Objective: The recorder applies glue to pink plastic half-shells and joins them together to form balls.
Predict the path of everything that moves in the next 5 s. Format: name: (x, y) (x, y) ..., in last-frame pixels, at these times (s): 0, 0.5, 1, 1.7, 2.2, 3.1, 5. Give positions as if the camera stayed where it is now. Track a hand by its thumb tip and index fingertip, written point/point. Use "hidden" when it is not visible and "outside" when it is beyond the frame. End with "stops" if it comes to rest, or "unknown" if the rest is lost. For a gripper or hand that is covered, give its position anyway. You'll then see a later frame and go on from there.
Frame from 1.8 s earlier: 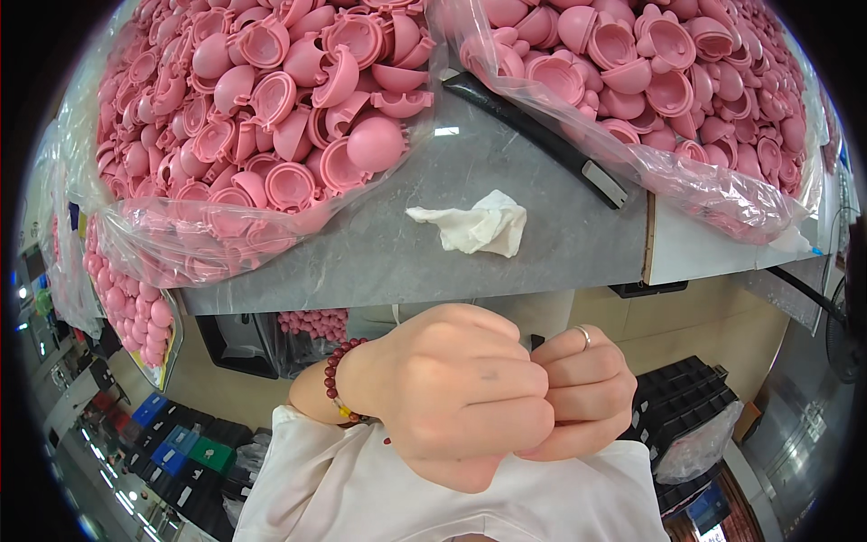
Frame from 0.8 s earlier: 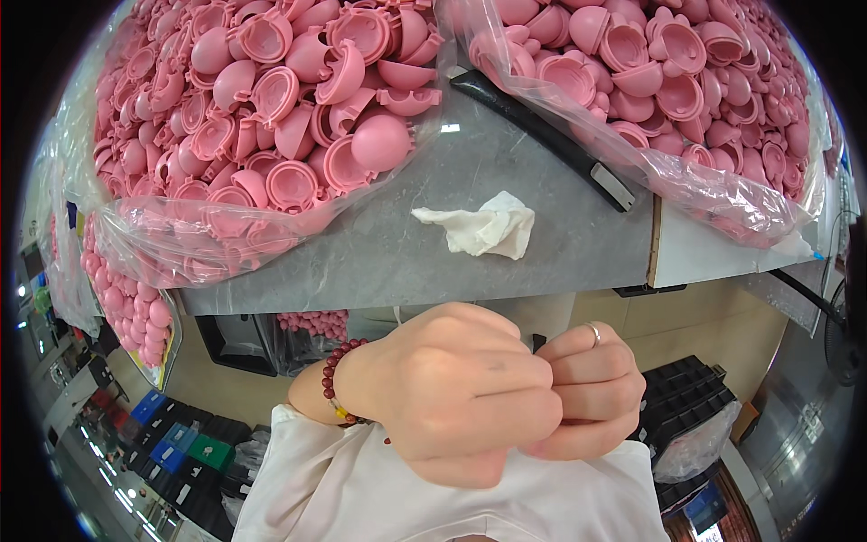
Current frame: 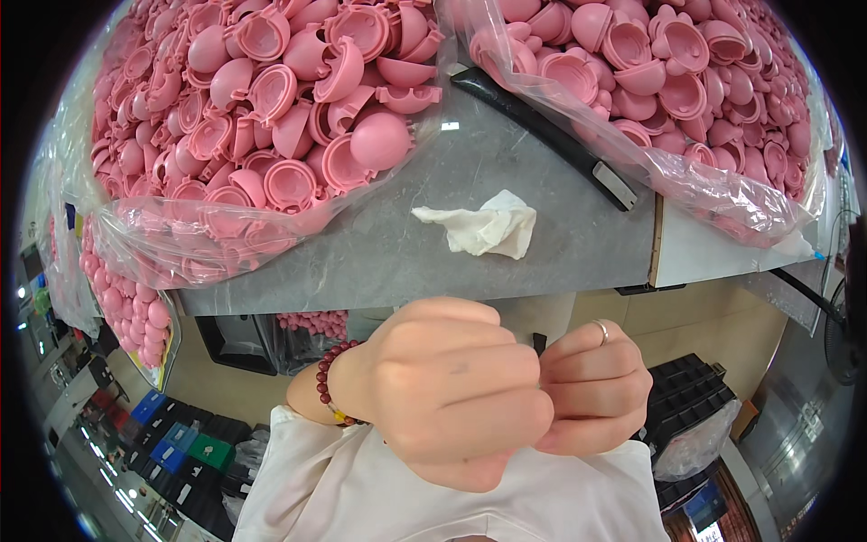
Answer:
left hand: (505, 412)/(508, 406) (540, 441)/(509, 410) (508, 415)/(521, 412) (523, 427)/(510, 425) (501, 413)/(511, 418) (510, 427)/(488, 424) (503, 431)/(503, 433)
right hand: (522, 410)/(532, 429) (523, 414)/(534, 423) (534, 415)/(535, 444) (533, 425)/(529, 445) (530, 425)/(537, 448) (526, 421)/(525, 447) (523, 428)/(524, 446)

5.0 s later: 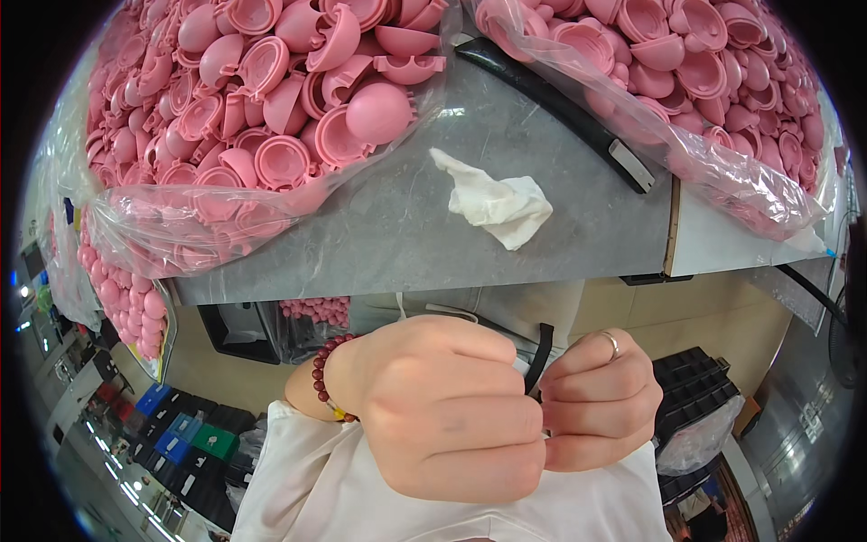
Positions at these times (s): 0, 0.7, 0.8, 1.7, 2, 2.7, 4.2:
left hand: (510, 428)/(511, 431) (517, 419)/(521, 425) (508, 415)/(519, 421) (510, 427)/(507, 427) (503, 426)/(510, 425) (504, 409)/(492, 416) (505, 418)/(480, 424)
right hand: (531, 424)/(532, 444) (530, 417)/(523, 453) (532, 420)/(527, 452) (521, 420)/(523, 449) (523, 419)/(523, 450) (526, 413)/(525, 442) (513, 420)/(515, 449)

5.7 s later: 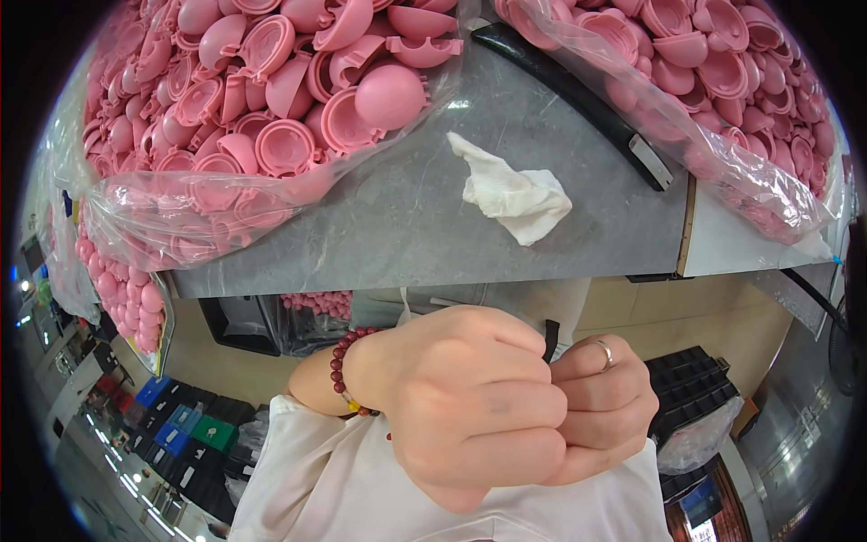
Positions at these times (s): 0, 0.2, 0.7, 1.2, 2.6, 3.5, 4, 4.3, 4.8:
left hand: (533, 439)/(485, 424) (534, 444)/(488, 428) (545, 458)/(494, 423) (539, 438)/(493, 424) (532, 440)/(504, 432) (520, 444)/(528, 445) (517, 425)/(530, 429) (525, 437)/(520, 427) (479, 500)/(476, 442)
right hand: (525, 425)/(529, 448) (526, 427)/(530, 450) (524, 424)/(528, 456) (525, 421)/(526, 449) (534, 423)/(530, 450) (542, 427)/(536, 464) (534, 427)/(531, 460) (532, 414)/(523, 450) (558, 466)/(555, 474)

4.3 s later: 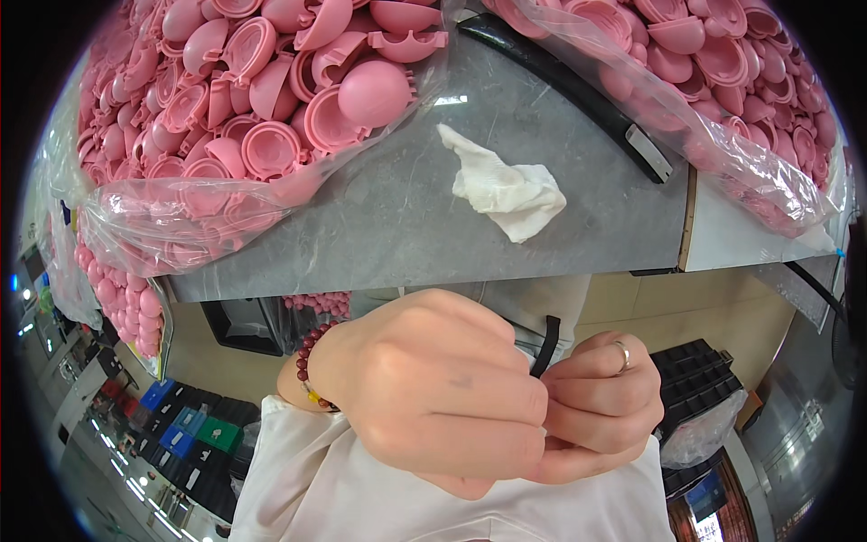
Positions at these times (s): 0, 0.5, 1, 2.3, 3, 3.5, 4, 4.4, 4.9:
left hand: (517, 439)/(512, 428) (467, 503)/(465, 445) (571, 367)/(574, 359) (572, 376)/(595, 371) (566, 312)/(562, 299) (492, 391)/(493, 377) (583, 403)/(582, 392) (596, 409)/(594, 399) (593, 420)/(590, 405)
right hand: (526, 414)/(516, 451) (554, 466)/(549, 475) (615, 399)/(611, 408) (597, 399)/(623, 390) (586, 398)/(571, 329) (611, 424)/(601, 396) (619, 441)/(618, 419) (633, 426)/(622, 408) (606, 433)/(609, 416)

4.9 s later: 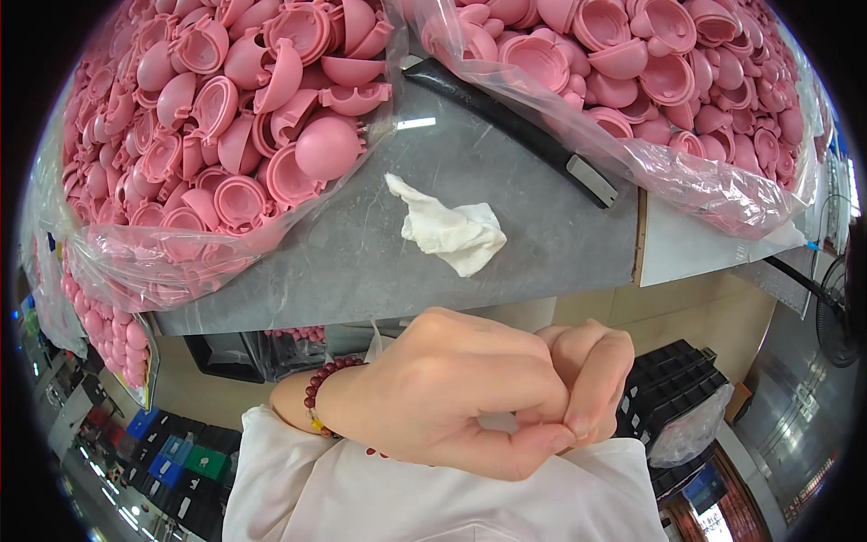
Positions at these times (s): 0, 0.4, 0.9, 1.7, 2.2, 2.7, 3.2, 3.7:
left hand: (550, 433)/(547, 420) (542, 424)/(549, 419) (552, 426)/(550, 417) (546, 424)/(546, 410) (541, 416)/(542, 406) (551, 419)/(546, 410) (563, 439)/(543, 407) (558, 428)/(542, 419)
right hand: (564, 445)/(565, 429) (574, 450)/(573, 431) (548, 454)/(566, 432) (553, 466)/(566, 444) (537, 455)/(556, 441) (542, 459)/(563, 450) (543, 459)/(558, 453) (549, 465)/(559, 464)

